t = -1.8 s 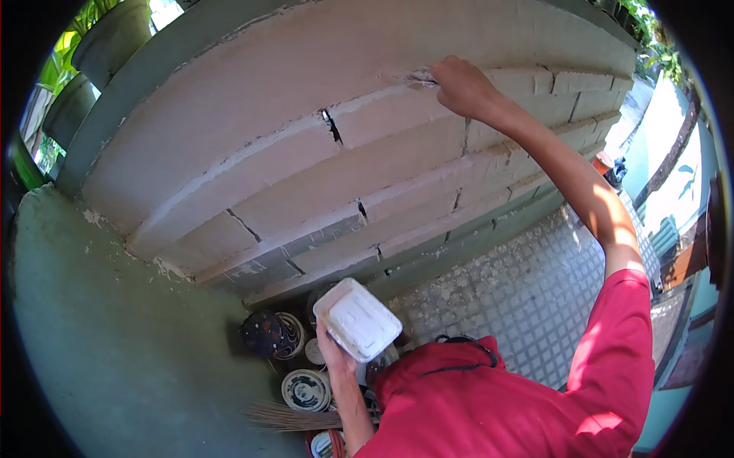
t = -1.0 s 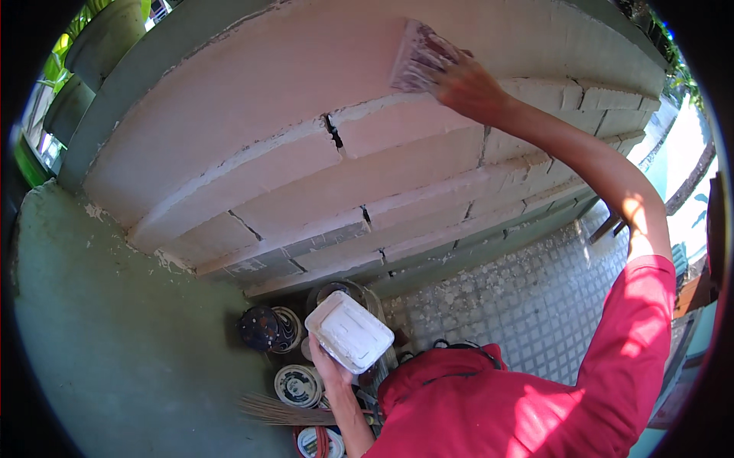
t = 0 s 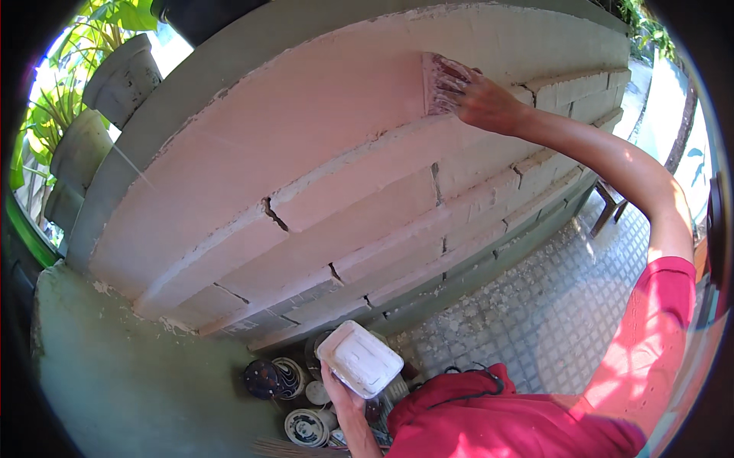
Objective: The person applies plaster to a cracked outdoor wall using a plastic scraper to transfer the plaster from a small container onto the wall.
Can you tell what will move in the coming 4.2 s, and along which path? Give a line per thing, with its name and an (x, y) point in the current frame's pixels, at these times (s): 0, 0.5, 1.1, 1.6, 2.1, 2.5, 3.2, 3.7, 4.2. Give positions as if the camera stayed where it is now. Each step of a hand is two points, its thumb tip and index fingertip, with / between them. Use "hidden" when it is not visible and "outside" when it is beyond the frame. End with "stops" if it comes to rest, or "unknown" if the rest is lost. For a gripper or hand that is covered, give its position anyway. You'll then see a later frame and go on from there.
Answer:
white rectangular plastic container: (360, 360) (385, 361) (352, 388) (327, 384) (315, 354) (352, 346) (494, 315) (476, 318) (477, 311)
plaster-covered red plastic scraper: (443, 85) (428, 100) (434, 126) (388, 175) (333, 162) (379, 100) (497, 103) (449, 110) (505, 84)
left hand: (321, 362)/(338, 345) (346, 361)/(365, 346) (314, 386)/(332, 372) (292, 377)/(310, 365) (282, 345)/(300, 336) (315, 337)/(336, 327) (459, 316)/(475, 300) (444, 326)/(455, 307) (444, 320)/(454, 302)
right hand: (466, 107)/(468, 108) (442, 127)/(439, 126) (442, 136)/(439, 136) (398, 161)/(399, 162) (338, 141)/(335, 145) (398, 82)/(394, 88) (521, 121)/(508, 98) (461, 130)/(444, 114) (507, 103)/(500, 91)

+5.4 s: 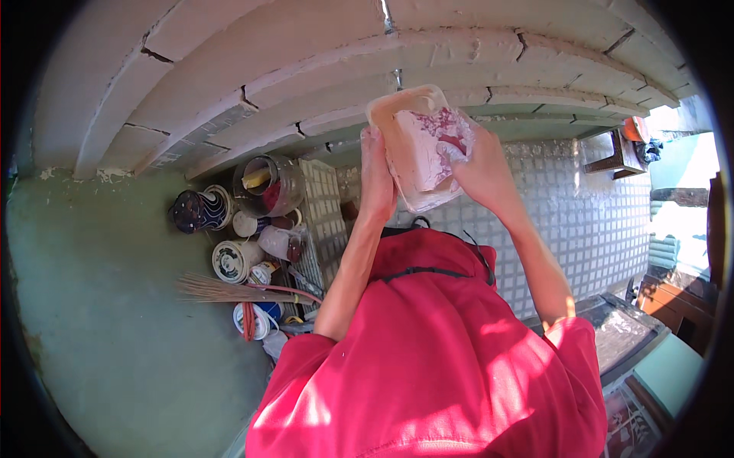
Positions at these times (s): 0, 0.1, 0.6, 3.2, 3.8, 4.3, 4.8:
white rectangular plastic container: (411, 149) (413, 150) (438, 146) (356, 208) (370, 204) (367, 182) (357, 168)
plaster-covered red plastic scraper: (431, 144) (433, 147) (446, 146) hidden hidden hidden hidden
left hand: (367, 132)/(390, 120) (373, 129)/(395, 117) (402, 121)/(424, 118) (273, 197)/(319, 172) (293, 190)/(337, 169) (293, 169)/(333, 150) (281, 159)/(322, 138)
right hand: (449, 148)/(445, 125) (448, 150)/(443, 131) (463, 150)/(457, 139) unknown

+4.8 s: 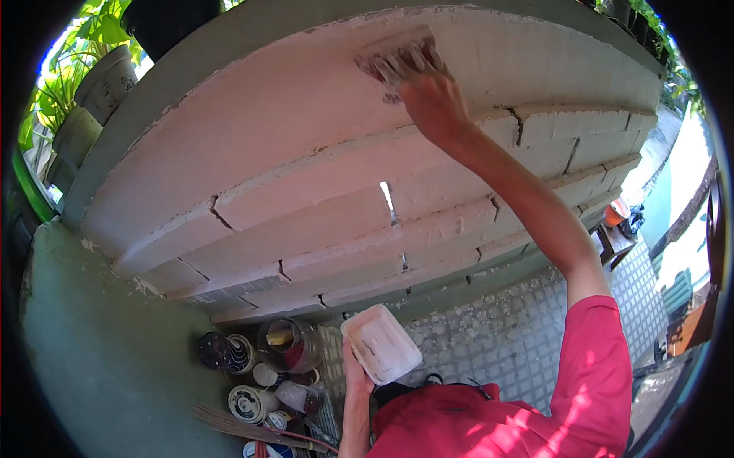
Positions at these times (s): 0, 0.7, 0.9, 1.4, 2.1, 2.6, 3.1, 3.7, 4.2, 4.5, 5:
white rectangular plastic container: (381, 345) (384, 344) (388, 332) (385, 322) (379, 328) (338, 350) (316, 353) (305, 336) (303, 344) (294, 339) (295, 336)
plaster-covered red plastic scraper: (400, 61) (445, 100) (484, 27) (489, 37) (465, 51) (428, 129) (347, 155) (313, 89) (356, 115) (350, 95) (327, 91)
left hand: (341, 340)/(361, 329) (348, 337)/(366, 327) (351, 323)/(371, 315) (349, 307)/(368, 300) (340, 314)/(361, 307) (302, 338)/(325, 331) (283, 340)/(305, 333) (275, 324)/(296, 318) (270, 333)/(289, 326) (262, 327)/(282, 321) (263, 327)/(281, 320)
right hand: (409, 94)/(397, 79) (459, 110)/(435, 89) (492, 66)/(474, 40) (486, 62)/(476, 38) (476, 82)/(462, 64) (450, 121)/(440, 118) (365, 134)/(359, 139) (328, 72)/(317, 84) (356, 98)/(354, 105) (341, 96)/(351, 103) (329, 96)/(347, 94)

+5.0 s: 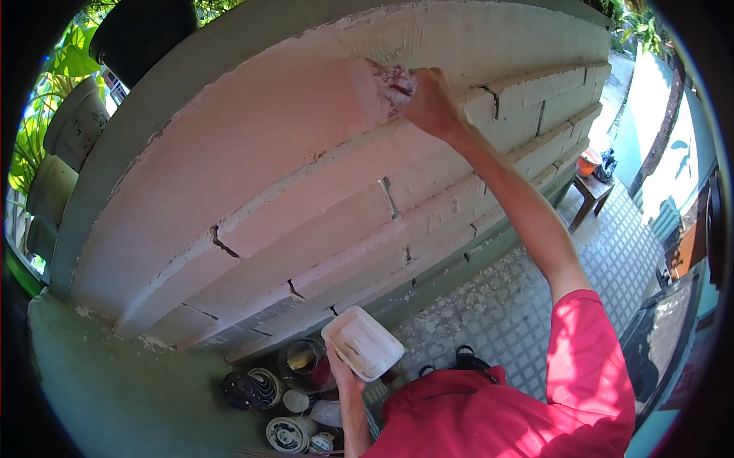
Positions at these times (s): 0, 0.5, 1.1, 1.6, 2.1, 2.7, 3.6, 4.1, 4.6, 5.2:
white rectangular plastic container: (362, 343) (405, 313) (426, 294) (456, 275) (472, 273) (468, 266) (454, 267) (445, 280) (406, 309) (385, 358)
plaster-covered red plastic scraper: (384, 88) (434, 55) (495, 35) (530, 36) (524, 52) (498, 36) (550, 43) (469, 116) (405, 129) (385, 77)
left hand: (328, 344)/(341, 332) (369, 313)/(381, 303) (393, 296)/(401, 286) (425, 274)/(431, 266) (441, 273)/(446, 263) (438, 270)/(443, 259) (426, 271)/(431, 258) (411, 284)/(420, 269) (369, 312)/(386, 298) (349, 360)/(366, 343)
right hand: (390, 93)/(403, 90) (435, 61)/(437, 56) (491, 36)/(489, 34) (527, 38)/(529, 38) (525, 56)/(524, 51) (501, 34)/(498, 36) (551, 42)/(550, 49) (486, 110)/(473, 112) (402, 121)/(394, 124) (390, 94)/(378, 97)

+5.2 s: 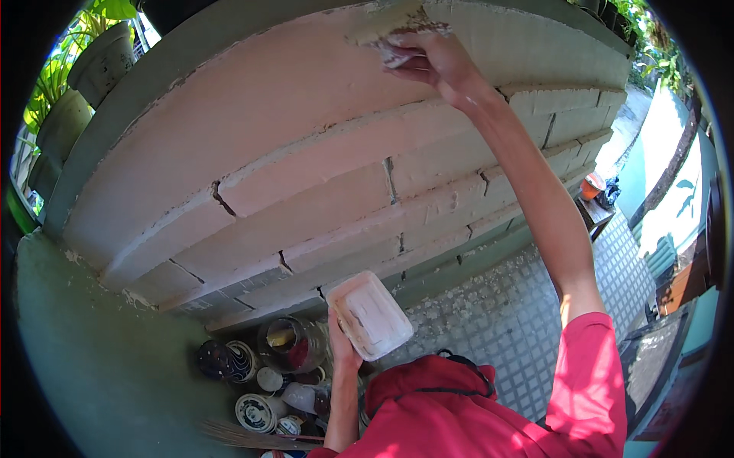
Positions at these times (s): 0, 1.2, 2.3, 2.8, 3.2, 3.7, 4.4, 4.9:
white rectangular plastic container: (369, 315) (373, 303) (449, 273) (434, 282) (495, 237) (574, 192) (597, 194) (605, 234)
plaster-covered red plastic scraper: (398, 29) (486, 53) (482, 21) (569, 48) (589, 55) (580, 33) (598, 70) (604, 88)
left hand: (332, 310)/(352, 297) (333, 302)/(350, 286) (409, 271)/(423, 258) (396, 278)/(409, 264) (469, 228)/(475, 220) (562, 184)/(560, 183) (588, 187)/(585, 182) (597, 230)/(594, 221)
right hand: (401, 41)/(391, 45) (486, 60)/(493, 61) (496, 27)/(494, 22) (570, 54)/(571, 55) (593, 64)/(589, 61) (583, 45)/(581, 33) (607, 80)/(604, 76) (611, 101)/(606, 96)

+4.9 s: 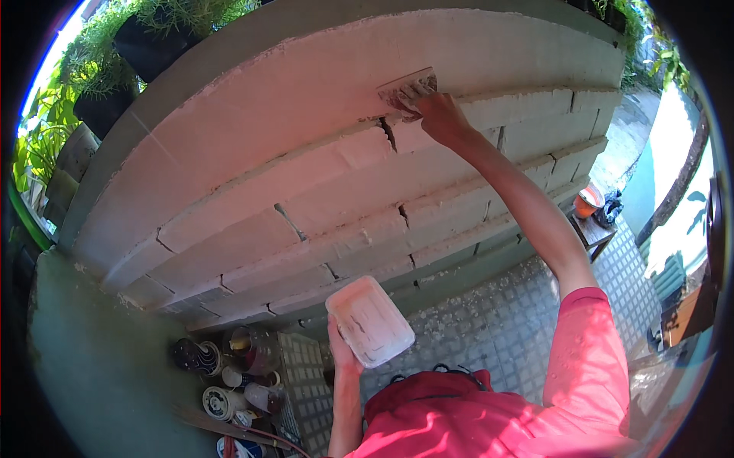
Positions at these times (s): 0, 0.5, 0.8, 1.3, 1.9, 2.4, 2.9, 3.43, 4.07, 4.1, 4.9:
white rectangular plastic container: (370, 321) (379, 306) (352, 309) (332, 300) (325, 293) (320, 287) (296, 283) (283, 266) (329, 258) (332, 259) (352, 258)
plaster-covered red plastic scraper: (408, 92) (376, 63) (414, 44) (319, 68) (270, 93) (307, 70) (289, 69) (279, 96) (336, 249) (337, 251) (356, 251)
left hand: (333, 316)/(354, 301) (337, 301)/(356, 287) (314, 306)/(334, 291) (295, 296)/(317, 284) (288, 287)/(309, 276) (285, 280)/(306, 270) (265, 278)/(287, 270) (251, 260)/(273, 252) (302, 250)/(320, 243) (304, 251)/(322, 243) (327, 245)/(345, 243)
right hand: (431, 107)/(418, 102) (385, 66)/(390, 63) (411, 53)/(409, 48) (327, 73)/(332, 69) (280, 93)/(288, 90) (311, 74)/(311, 69) (291, 76)/(297, 73) (276, 99)/(280, 94) (340, 244)/(347, 241) (341, 245)/(347, 241) (359, 247)/(363, 244)

